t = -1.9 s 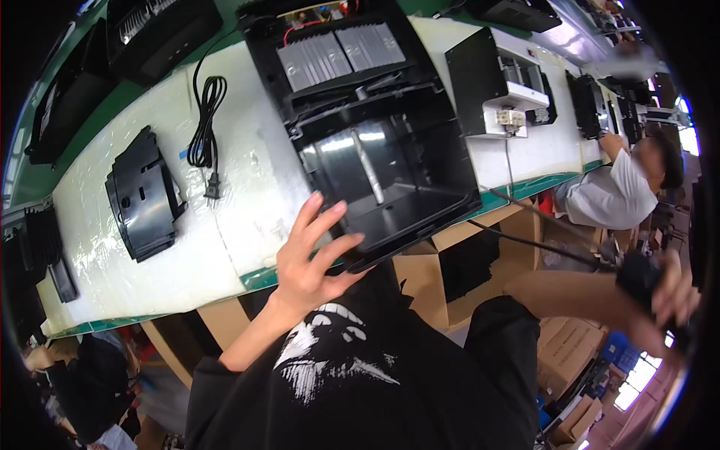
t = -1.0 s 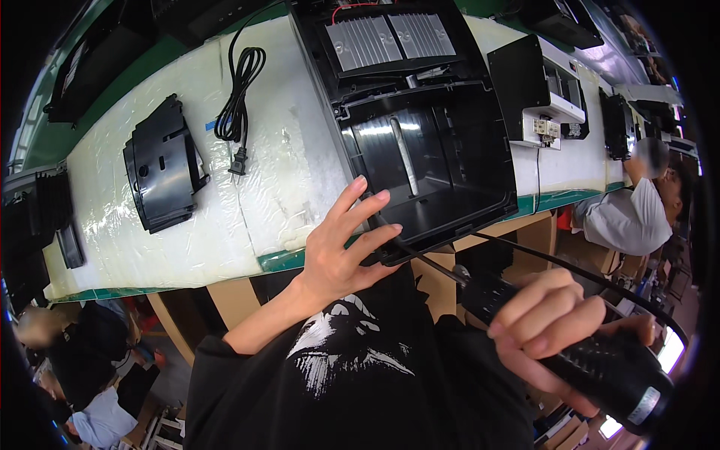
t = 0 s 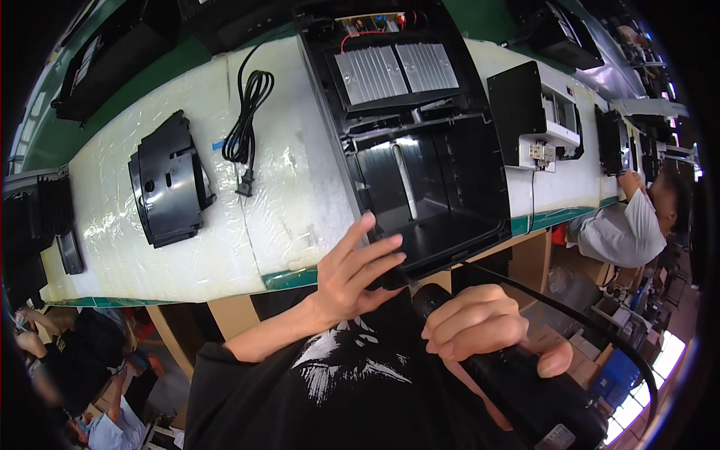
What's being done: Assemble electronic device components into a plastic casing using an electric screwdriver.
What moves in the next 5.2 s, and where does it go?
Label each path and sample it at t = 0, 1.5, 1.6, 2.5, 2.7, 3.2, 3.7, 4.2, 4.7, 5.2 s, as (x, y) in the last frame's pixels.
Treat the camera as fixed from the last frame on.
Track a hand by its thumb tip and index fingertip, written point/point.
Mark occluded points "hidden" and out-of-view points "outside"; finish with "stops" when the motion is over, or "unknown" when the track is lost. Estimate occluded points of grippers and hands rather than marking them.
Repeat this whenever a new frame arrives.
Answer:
black plastic casing with heat sinks: (414, 135) (397, 132) (397, 132) outside outside outside outside stops
black plastic casing with heat sinks: (112, 62) (112, 62) (112, 62) (112, 62) (112, 62) (112, 62) (112, 62) (148, 17) (147, 22) (153, 69)
black electric screwdriver: (501, 360) (538, 169) (540, 172) (541, 177) stops
bundled black power cord: (245, 121) (289, 119) (299, 119) hidden hidden hidden (482, 17) stops
left hand: (396, 280)/(400, 256) (290, 120)/(277, 106) (297, 124)/(279, 107) (486, 13)/(504, 15) outside outside (162, 32)/(166, 22) (119, 69)/(113, 55) (105, 42)/(89, 45) (76, 106)/(72, 89)
right hand: (523, 384)/(462, 358) (546, 166)/(558, 172) (547, 169)/(557, 173) (380, 168)/(403, 151) (360, 164)/(380, 144) (363, 164)/(383, 143) (362, 167)/(383, 142) (352, 168)/(374, 143) (352, 168)/(375, 142) (348, 174)/(367, 147)

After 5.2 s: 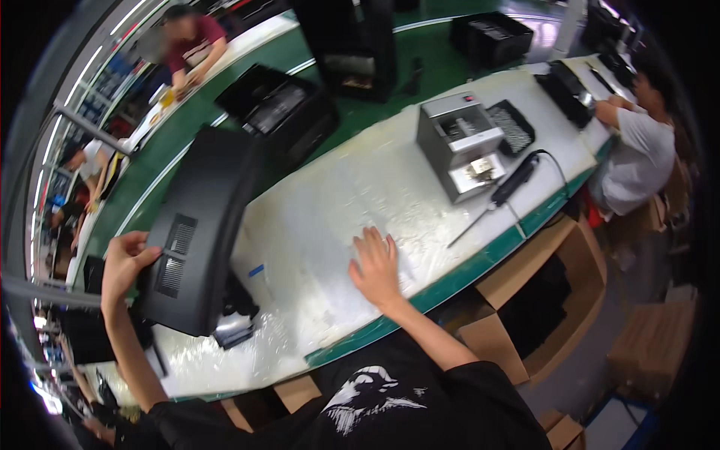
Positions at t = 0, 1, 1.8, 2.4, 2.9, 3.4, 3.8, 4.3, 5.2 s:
black plastic casing with heat sinks: (200, 231) (304, 256) stops
bundled black power cord: hidden hidden (316, 397) (387, 263) (398, 286) (401, 275) (420, 271) (417, 273) (467, 281)
left hand: (157, 253)/(150, 243) (330, 395)/(323, 380) (321, 403)/(311, 393) (380, 339)/(366, 305) (376, 341)/(368, 309) (378, 343)/(366, 323) (383, 339)/(367, 316) (379, 350)/(373, 324) (378, 322)/(373, 306)
right hand: (352, 264)/(357, 240) (373, 211)/(361, 203) (349, 394)/(323, 367) (384, 278)/(374, 299) (388, 312)/(383, 327) (396, 298)/(384, 319) (423, 295)/(400, 317) (418, 300)/(396, 321) (469, 270)/(453, 271)

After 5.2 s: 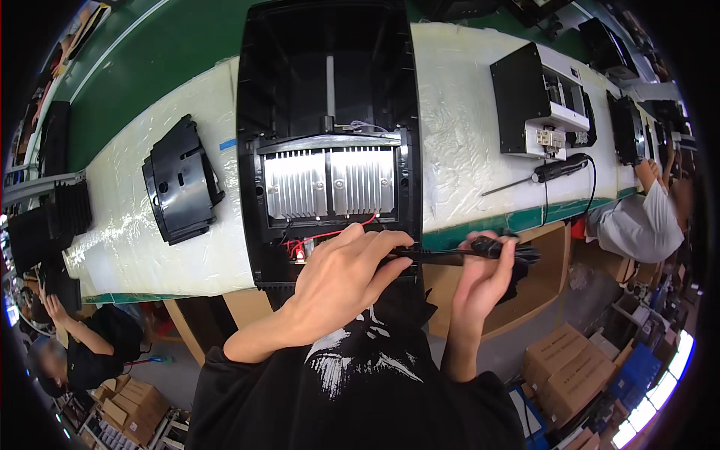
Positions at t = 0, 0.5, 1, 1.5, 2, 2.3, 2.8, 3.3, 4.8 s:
bundled black power cord: (504, 254) (441, 257) (445, 259) (444, 255) (442, 247) (436, 253) (431, 256) (434, 291) hidden
black plastic divider panel: (180, 181) (180, 181) (180, 181) (180, 181) (180, 181) (180, 181) (180, 181) (180, 181) (371, 202)
left hand: (400, 266)/(400, 243) (395, 263)/(398, 246) (389, 261)/(391, 249) (386, 264)/(389, 253) (386, 262)/(387, 257) (384, 262)/(383, 257) (387, 256)/(387, 252) (408, 297)/(414, 288) (323, 277)/(346, 214)
right hand: (512, 244)/(494, 234) (433, 256)/(444, 250) (423, 268)/(436, 267) (418, 272)/(430, 267) (420, 267)/(428, 263) (418, 266)/(430, 267) (417, 257)/(422, 261) (432, 269)/(432, 275) (459, 240)/(451, 142)

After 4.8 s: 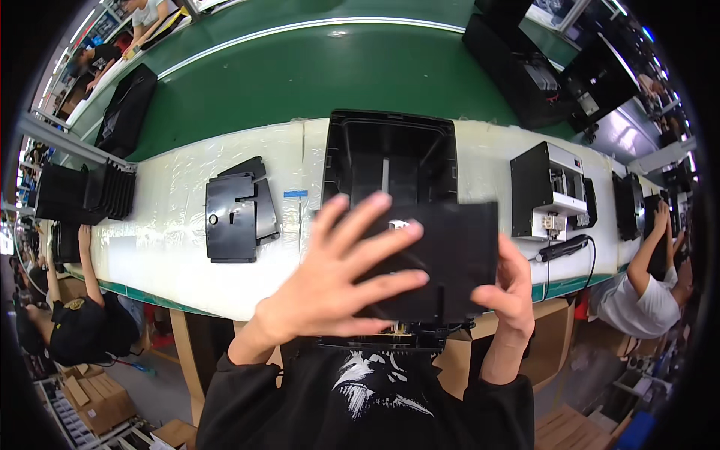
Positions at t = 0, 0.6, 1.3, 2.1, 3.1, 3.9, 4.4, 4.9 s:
black plastic casing with heat sinks: (389, 208) (389, 208) (389, 208) (389, 208) (389, 208) (389, 208) (389, 208) (388, 227)
black electric screwdriver: (561, 249) (561, 249) (561, 249) (561, 249) (561, 249) (561, 249) (559, 252) (622, 305)
black plastic divider panel: (416, 261) (404, 199) (388, 208) (380, 210) (409, 211) (413, 214) (418, 206) (418, 206)
left hand: (371, 312)/(408, 261) (317, 197)/(319, 180) (312, 207)/(314, 194) (306, 206)/(307, 198) (365, 213)/(380, 206) (383, 218)/(393, 209) (372, 219)/(385, 207) (318, 278)/(324, 234)
right hand: (479, 287)/(478, 223) (445, 224)/(464, 181) (438, 226)/(459, 181) (435, 225)/(452, 213) (440, 223)/(450, 216) (452, 224)/(468, 210) (563, 238)/(565, 256) (626, 295)/(627, 283)

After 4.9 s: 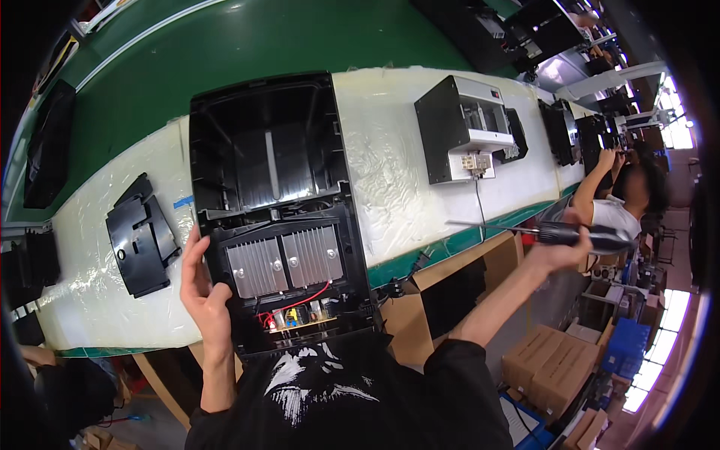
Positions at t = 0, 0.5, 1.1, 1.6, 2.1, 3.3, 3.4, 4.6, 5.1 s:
black plastic casing with heat sinks: (279, 214) (294, 199) (293, 197) (290, 202) (295, 201) (293, 204) (294, 202) hidden (297, 202)
black electric screwdriver: (574, 235) (594, 225) (571, 115) (590, 184) (566, 381) (487, 372) (487, 372) (483, 372) (490, 377)
left hand: (224, 288)/(212, 243) (244, 278)/(238, 251) (239, 273)/(234, 253) (243, 265)/(243, 250) stops
right hand: (577, 227)/(575, 213) (618, 247)/(589, 199) (592, 106)/(561, 102) (640, 184)/(593, 166) (584, 434)/(585, 405) (463, 444)/(465, 337) (458, 447)/(454, 339) (477, 439)/(460, 339) (475, 449)/(548, 355)

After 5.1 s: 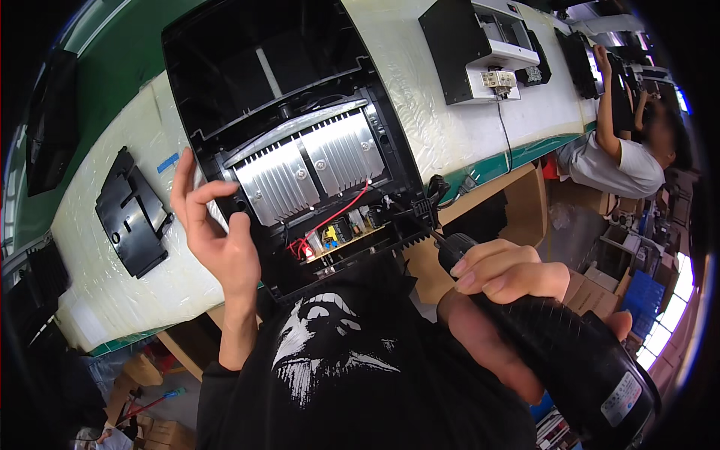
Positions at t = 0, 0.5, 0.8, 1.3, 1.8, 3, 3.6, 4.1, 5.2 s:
black electric screwdriver: (540, 332) (563, 340) (587, 352) (547, 337) (533, 311) (533, 278) (528, 320) (533, 306) (588, 347)
small silver screw: hidden hidden (375, 258) (320, 223) (323, 222) (314, 224) (315, 223) (316, 222) (367, 251)
left hand: (237, 217)/(234, 190) (371, 252)/(389, 217) (363, 268)/(365, 247) (329, 223)/(322, 219) (328, 223)/(324, 218) (322, 222)/(320, 218) (318, 221)/(320, 214) (319, 222)/(319, 215) (358, 250)/(360, 232)
right hand: (525, 425)/(617, 315) (566, 442)/(658, 346) (615, 416)/(613, 379) (541, 426)/(603, 311) (510, 398)/(618, 284) (546, 351)/(609, 243) (502, 402)/(617, 304) (528, 396)/(540, 275) (610, 404)/(627, 369)

